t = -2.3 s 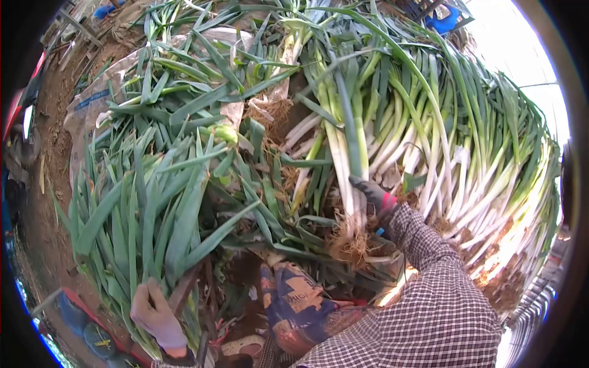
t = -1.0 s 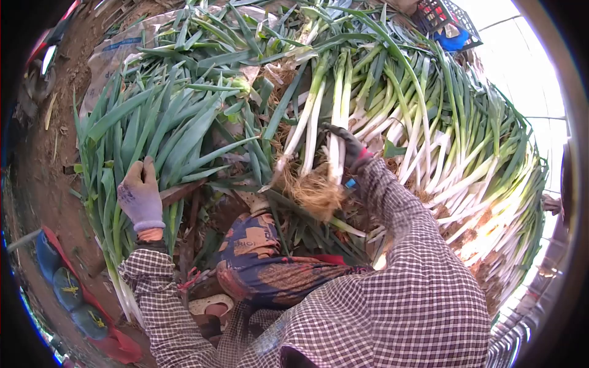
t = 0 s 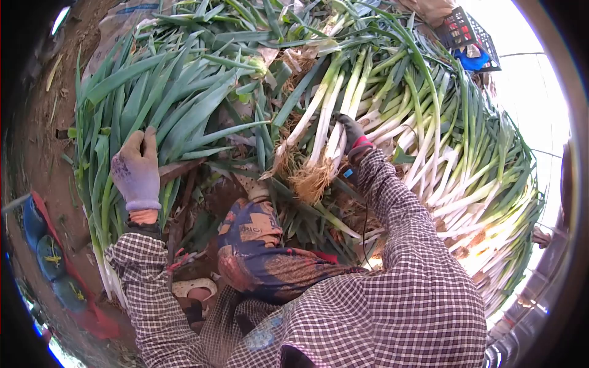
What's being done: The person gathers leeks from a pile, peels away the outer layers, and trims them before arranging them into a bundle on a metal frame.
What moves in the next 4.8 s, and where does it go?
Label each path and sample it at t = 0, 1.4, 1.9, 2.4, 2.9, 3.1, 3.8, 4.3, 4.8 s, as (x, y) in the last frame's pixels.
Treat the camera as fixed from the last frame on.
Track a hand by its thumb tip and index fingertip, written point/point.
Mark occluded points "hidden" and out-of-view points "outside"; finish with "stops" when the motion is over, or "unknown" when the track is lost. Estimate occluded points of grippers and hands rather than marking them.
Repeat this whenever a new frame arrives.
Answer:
bunch of leeks with roots: (345, 99) (313, 71) (350, 96) (353, 200) (204, 361) outside outside outside (249, 272)
left hand: (150, 129)/(142, 147) (151, 129)/(144, 150) (150, 130)/(144, 148) (317, 239)/(322, 211) unknown
right hand: (337, 114)/(332, 115) (281, 88)/(283, 95) (341, 122)/(329, 121) (389, 190)/(360, 184) (260, 311)/(238, 245) (204, 354)/(142, 319) outside/(167, 343) outside/(223, 353) (297, 279)/(258, 271)

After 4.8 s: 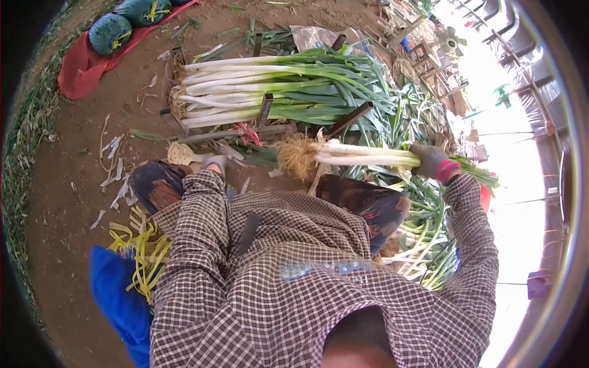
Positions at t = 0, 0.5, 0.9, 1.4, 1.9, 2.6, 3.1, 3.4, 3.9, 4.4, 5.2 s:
bunch of leeks with roots: (391, 157) (380, 162) (384, 166) (378, 162) (373, 163) (371, 158) (368, 153) (370, 152) (361, 137) (333, 94) (242, 95)
left hand: (237, 165)/(231, 162) (317, 152)/(303, 154) (258, 157)/(253, 153) (311, 158)/(306, 148) (298, 156)/(293, 155) (284, 143)/(281, 144) (287, 143)/(282, 140) (237, 145)/(233, 139) (301, 122)/(305, 115) (323, 78)/(328, 62) (196, 65)/(211, 59)
right hand: (413, 169)/(411, 152) (404, 160)/(399, 150) (411, 167)/(406, 153) (398, 173)/(397, 158) (396, 172)/(394, 155) (397, 160)/(393, 148) (392, 157)/(390, 145) (394, 161)/(394, 146) (380, 169)/(376, 144) (361, 137)/(345, 111) (248, 124)/(250, 97)

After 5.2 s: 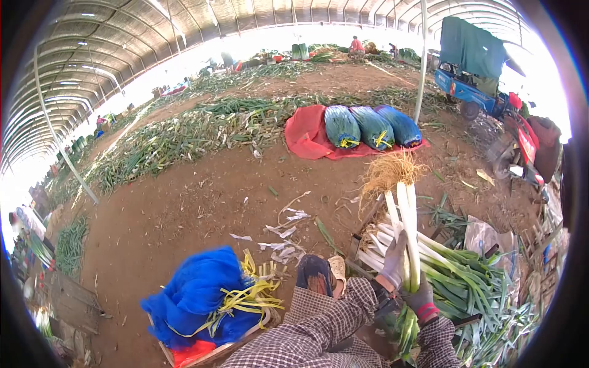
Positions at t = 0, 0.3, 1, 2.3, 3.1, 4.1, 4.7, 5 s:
bunch of leeks with roots: (410, 267) (398, 275) (473, 235) (434, 255) (439, 246) stops
bunch of leeks with roots: hidden hidden hidden hidden hidden hidden (492, 342) (468, 294)
left hand: (402, 232)/(410, 232) (363, 193)/(379, 196) (367, 226)/(370, 231) (391, 280)/(390, 279) (433, 269)/(432, 267) (444, 278)/(444, 275) (515, 316)/(514, 314) (487, 261)/(486, 262)
right hand: (401, 287)/(414, 271) (396, 294)/(409, 276) (476, 243)/(477, 225) (451, 258)/(459, 244) outside unknown

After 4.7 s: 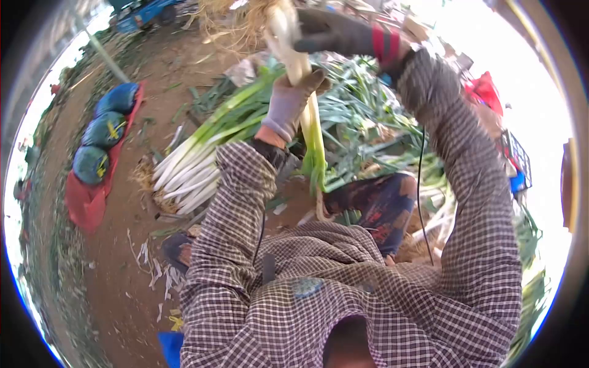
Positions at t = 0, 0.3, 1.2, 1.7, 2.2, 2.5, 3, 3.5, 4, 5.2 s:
bunch of leeks with roots: (311, 129) (225, 140) (188, 91) (190, 131) (191, 129) (191, 129) (191, 129) (192, 135) (191, 134) (207, 124)
slender peeled leek: hidden hidden hidden hidden (212, 104) (214, 116) (214, 119) (206, 120) stops
left hand: (318, 73)/(317, 72) (202, 99)/(209, 98) (163, 226)/(157, 229) (195, 203)/(194, 204) (201, 198)/(196, 196) (200, 193)/(195, 192) (200, 195)/(195, 193) (195, 191)/(192, 191) (176, 175)/(165, 162) (194, 200)/(195, 194)
right hand: (297, 47)/(287, 36) (259, 159)/(255, 136) (233, 86)/(225, 78) (225, 109)/(216, 104) (217, 92)/(211, 90) (228, 97)/(221, 96) (227, 100)/(222, 97) (221, 119)/(210, 109) (217, 121)/(209, 113) (244, 163)/(235, 158)

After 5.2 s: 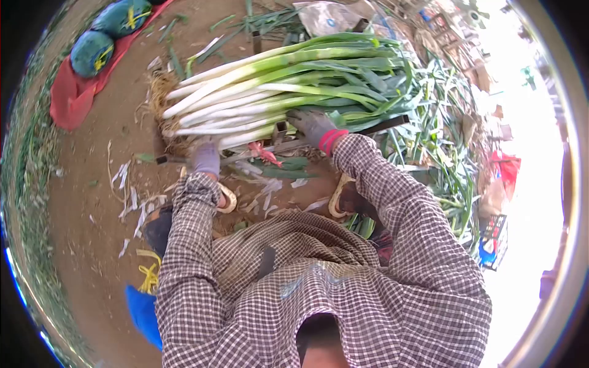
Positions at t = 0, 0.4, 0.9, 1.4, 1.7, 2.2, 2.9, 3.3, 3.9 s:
bunch of leeks with roots: (281, 61) (281, 61) (281, 61) (259, 65) hidden hidden hidden hidden hidden
thick peeled leek: hidden hidden hidden (252, 73) (279, 96) (282, 114) (267, 121) (266, 124) (277, 119)
left hand: (212, 146)/(215, 139) (213, 151)/(213, 139) (221, 152)/(215, 140) (214, 111)/(223, 114) (202, 106)/(219, 109) (210, 110)/(219, 109) (210, 134)/(212, 129) (212, 137)/(212, 131) (257, 142)/(253, 122)
right hand: (299, 133)/(291, 122) (349, 129)/(343, 109) (319, 85)/(318, 76) (286, 66)/(278, 55) (315, 103)/(306, 93) (317, 122)/(312, 106) (315, 126)/(305, 111) (306, 124)/(297, 111) (303, 128)/(296, 113)

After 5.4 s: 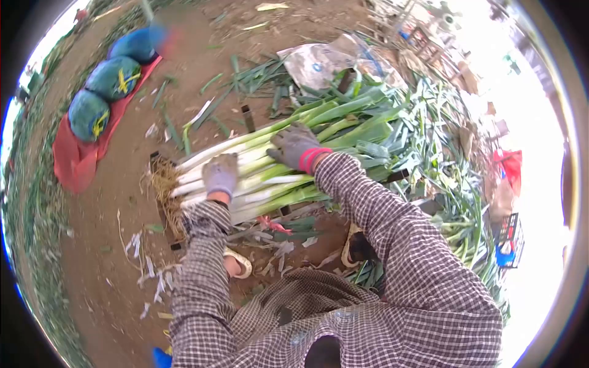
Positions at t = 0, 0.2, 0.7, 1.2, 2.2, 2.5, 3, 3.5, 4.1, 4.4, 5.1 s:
leek with dry outer skin: hidden hidden hidden (467, 195) (457, 178) (474, 193) (459, 237) (435, 228) (468, 239) (437, 236) (425, 192)
left hand: (237, 157)/(234, 159) (261, 156)/(254, 148) (258, 155)/(251, 148) (306, 135)/(301, 126) (425, 159)/(414, 171) (413, 161)/(408, 171) (411, 161)/(404, 160) (429, 214)/(430, 205) (436, 244)/(431, 235) (447, 262)/(423, 259) (320, 285)/(306, 254)
right hand: (271, 151)/(276, 140) (274, 154)/(279, 138) (344, 138)/(352, 115) (435, 255)/(433, 253) (425, 191)/(424, 189) (444, 216)/(443, 213) (402, 278)/(403, 273) (400, 244)/(406, 244) (435, 243)/(437, 232) (419, 229)/(426, 212) (458, 228)/(457, 217)

